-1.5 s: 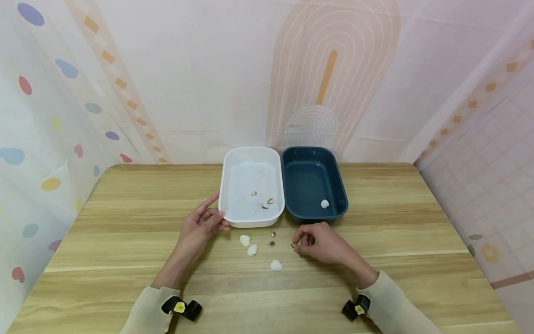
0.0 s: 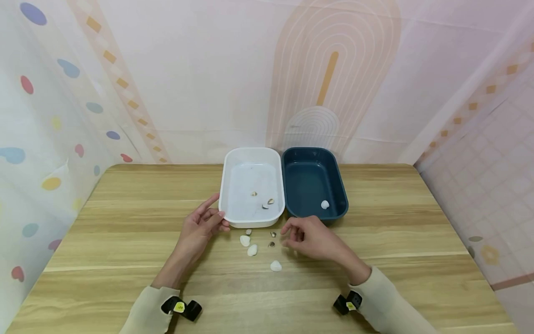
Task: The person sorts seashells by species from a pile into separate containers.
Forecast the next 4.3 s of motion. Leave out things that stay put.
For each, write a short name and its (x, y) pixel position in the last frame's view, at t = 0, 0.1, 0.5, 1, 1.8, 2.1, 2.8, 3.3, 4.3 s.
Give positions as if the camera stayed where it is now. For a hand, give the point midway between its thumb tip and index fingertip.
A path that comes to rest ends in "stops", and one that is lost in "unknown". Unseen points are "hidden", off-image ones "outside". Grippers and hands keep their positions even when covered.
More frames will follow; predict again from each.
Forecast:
small brown-and-white seashell: (272, 244) (272, 244) (272, 244) (272, 247) (272, 248) (271, 250) (273, 240) (271, 224) hidden
right hand: (270, 239) (269, 240) (262, 245) (261, 247) (260, 248) (260, 250) (262, 241) (261, 225) unknown

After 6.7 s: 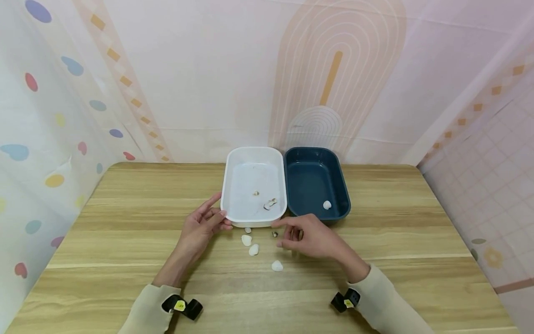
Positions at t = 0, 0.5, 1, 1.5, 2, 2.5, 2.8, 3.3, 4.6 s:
small brown-and-white seashell: (275, 234) (275, 234) (277, 242) (278, 245) (276, 247) (275, 237) (274, 226) (269, 207) (261, 188)
right hand: (262, 235) (262, 238) (265, 244) (266, 246) (264, 247) (263, 238) (263, 228) (258, 208) (250, 190)

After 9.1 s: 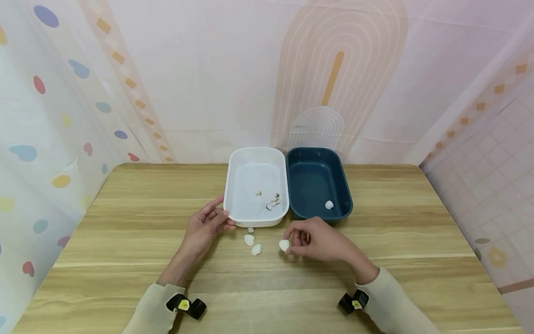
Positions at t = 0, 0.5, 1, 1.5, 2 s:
white clam shell: (285, 245) (290, 224) (299, 203) (314, 190) (312, 200)
right hand: (273, 246) (279, 226) (287, 206) (301, 193) (305, 189)

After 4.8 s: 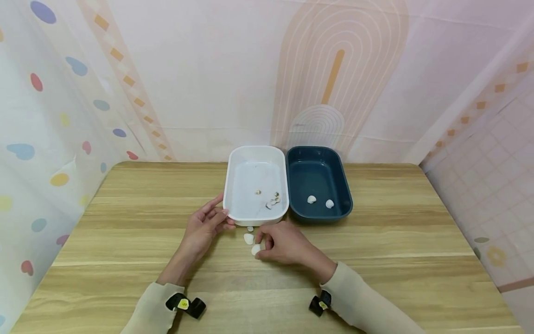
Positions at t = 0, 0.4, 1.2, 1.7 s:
white clam shell: (256, 250) (260, 250) (275, 235) (286, 223)
right hand: (245, 249) (249, 250) (264, 236) (274, 225)

